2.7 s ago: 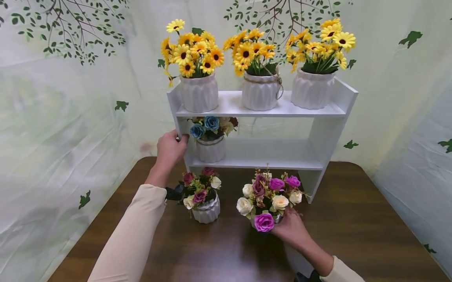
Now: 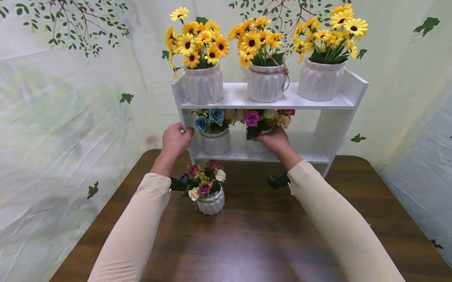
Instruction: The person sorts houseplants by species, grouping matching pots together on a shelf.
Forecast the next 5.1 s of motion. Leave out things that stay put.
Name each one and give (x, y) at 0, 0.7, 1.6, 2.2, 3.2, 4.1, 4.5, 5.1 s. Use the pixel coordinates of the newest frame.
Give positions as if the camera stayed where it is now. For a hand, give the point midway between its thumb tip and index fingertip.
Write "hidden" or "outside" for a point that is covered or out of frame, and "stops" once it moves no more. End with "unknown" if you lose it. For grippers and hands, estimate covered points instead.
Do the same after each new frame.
white pot of dusty pink and cream roses: (208, 189) (208, 189) (207, 188) (209, 190) (307, 167) (317, 143) (315, 137) (308, 134)
right hand: (254, 131) (238, 177) (202, 192) (205, 194) (299, 175) (307, 144) (306, 138) (300, 133)

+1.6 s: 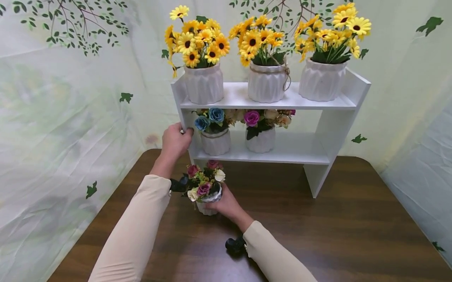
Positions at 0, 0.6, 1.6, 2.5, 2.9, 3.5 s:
white pot of dusty pink and cream roses: (207, 189) (209, 190) (308, 168) (318, 143) (316, 137) (309, 134)
right hand: (202, 193) (205, 194) (300, 176) (308, 144) (306, 139) (300, 134)

